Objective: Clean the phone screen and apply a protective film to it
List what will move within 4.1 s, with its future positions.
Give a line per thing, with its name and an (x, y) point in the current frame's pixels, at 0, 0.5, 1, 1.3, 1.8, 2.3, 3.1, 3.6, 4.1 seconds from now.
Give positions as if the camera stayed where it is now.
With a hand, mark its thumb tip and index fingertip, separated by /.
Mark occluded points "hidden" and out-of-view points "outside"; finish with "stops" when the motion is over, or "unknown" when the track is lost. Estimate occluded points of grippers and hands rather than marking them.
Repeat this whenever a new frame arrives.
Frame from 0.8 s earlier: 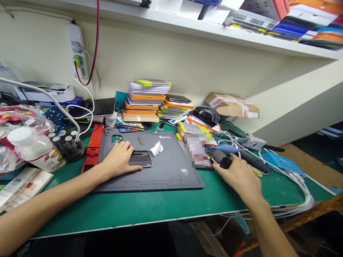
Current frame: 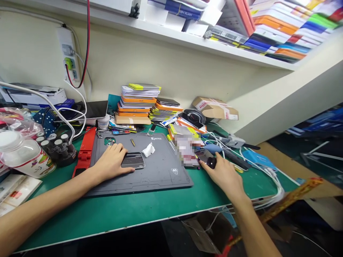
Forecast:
white cleaning wipe: (148, 150) (147, 150) (137, 151) (137, 153) (139, 164) (139, 163) (133, 152) stops
black smartphone: (208, 159) (220, 170) stops
right hand: (202, 159)/(214, 154) (153, 148)/(148, 145) (144, 151)/(137, 152) (146, 154)/(137, 156) (149, 163)/(143, 165) (148, 162)/(140, 161) (144, 156)/(132, 151) (139, 153)/(130, 147) (137, 152)/(130, 151)

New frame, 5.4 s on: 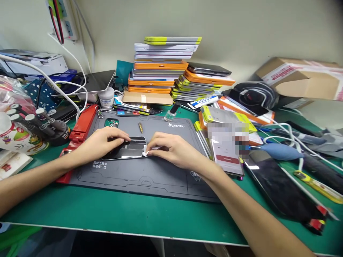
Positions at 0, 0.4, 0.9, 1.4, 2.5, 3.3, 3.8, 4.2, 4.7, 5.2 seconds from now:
white cleaning wipe: (145, 151) (139, 155) (145, 155) (139, 153) (147, 151) (141, 155) (150, 153) (145, 152) (144, 160) (140, 158)
left hand: (125, 140)/(129, 142) (114, 125)/(122, 126) (109, 121)/(119, 124) (111, 121)/(122, 125) (112, 122)/(124, 126) (115, 124)/(125, 127) (114, 124)/(124, 129) stops
right hand: (147, 150)/(147, 155) (140, 156)/(139, 160) (146, 158)/(145, 160) (146, 156)/(136, 156) (154, 151)/(146, 157) (151, 157)/(138, 161) (155, 155)/(144, 158) (155, 148)/(139, 140) (151, 150)/(146, 155) (146, 152)/(147, 158)

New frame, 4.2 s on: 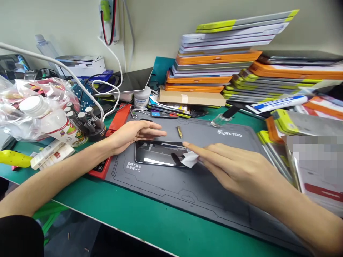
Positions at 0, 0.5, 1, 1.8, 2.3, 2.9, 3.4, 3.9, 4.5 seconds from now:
white cleaning wipe: (189, 158) (186, 168) (180, 165) (180, 153) (181, 148) (177, 148) (172, 148) (148, 144) (164, 153)
left hand: (151, 123)/(161, 129) (152, 121)/(159, 129) (150, 121)/(159, 128) (149, 119)/(160, 126) (130, 105)/(127, 117) (136, 110)/(126, 123) (138, 110)/(126, 122) (136, 112)/(127, 122) (138, 108)/(128, 120)
right hand: (203, 156)/(182, 143) (199, 159)/(188, 162) (190, 159)/(189, 166) (189, 153)/(183, 154) (188, 150)/(186, 155) (187, 152)/(177, 145) (179, 151)/(171, 149) (155, 146)/(153, 145) (172, 154)/(162, 152)

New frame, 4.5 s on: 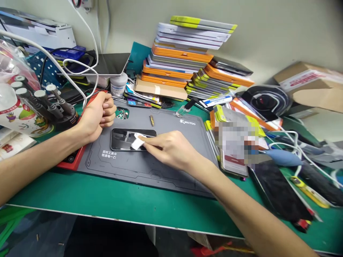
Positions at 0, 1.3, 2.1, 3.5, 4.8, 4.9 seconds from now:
white cleaning wipe: (138, 141) (134, 148) (154, 142) (181, 134) stops
left hand: (113, 96)/(102, 108) (116, 95)/(102, 107) (114, 99)/(103, 107) (124, 127)/(120, 121) (115, 148)/(124, 136) (115, 147)/(127, 136)
right hand: (144, 142)/(136, 141) (139, 156)/(131, 143) (163, 147)/(153, 140) (180, 124)/(179, 117) (158, 147)/(148, 140) (158, 147)/(147, 140)

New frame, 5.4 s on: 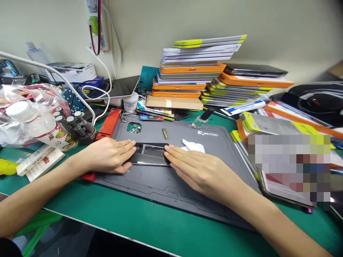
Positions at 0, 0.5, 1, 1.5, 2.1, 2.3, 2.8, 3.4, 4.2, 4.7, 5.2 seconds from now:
left hand: (129, 161)/(135, 151) (128, 160)/(136, 150) (128, 160)/(139, 153) (129, 160)/(143, 152) (130, 158)/(149, 151) (130, 158)/(148, 151) (131, 157)/(142, 151) (130, 157)/(141, 151) (129, 157)/(147, 150) (130, 156)/(143, 151) (129, 156)/(147, 151)

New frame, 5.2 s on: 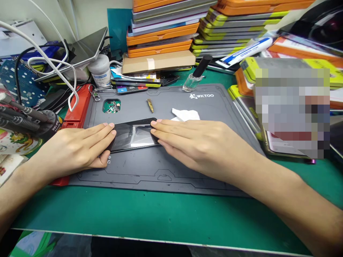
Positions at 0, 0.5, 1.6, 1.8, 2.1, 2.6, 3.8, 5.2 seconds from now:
left hand: (104, 148)/(124, 137) (105, 148)/(125, 136) (105, 148)/(116, 136) (105, 148)/(117, 137) (107, 147)/(116, 136) (106, 149)/(120, 137) (105, 149)/(117, 137) (114, 149)/(114, 126)
right hand: (164, 138)/(149, 136) (164, 137)/(150, 136) (164, 139)/(152, 134) (163, 139)/(152, 133) (164, 139)/(151, 133) (164, 139)/(150, 136) (165, 137)/(148, 136) (161, 136)/(148, 115)

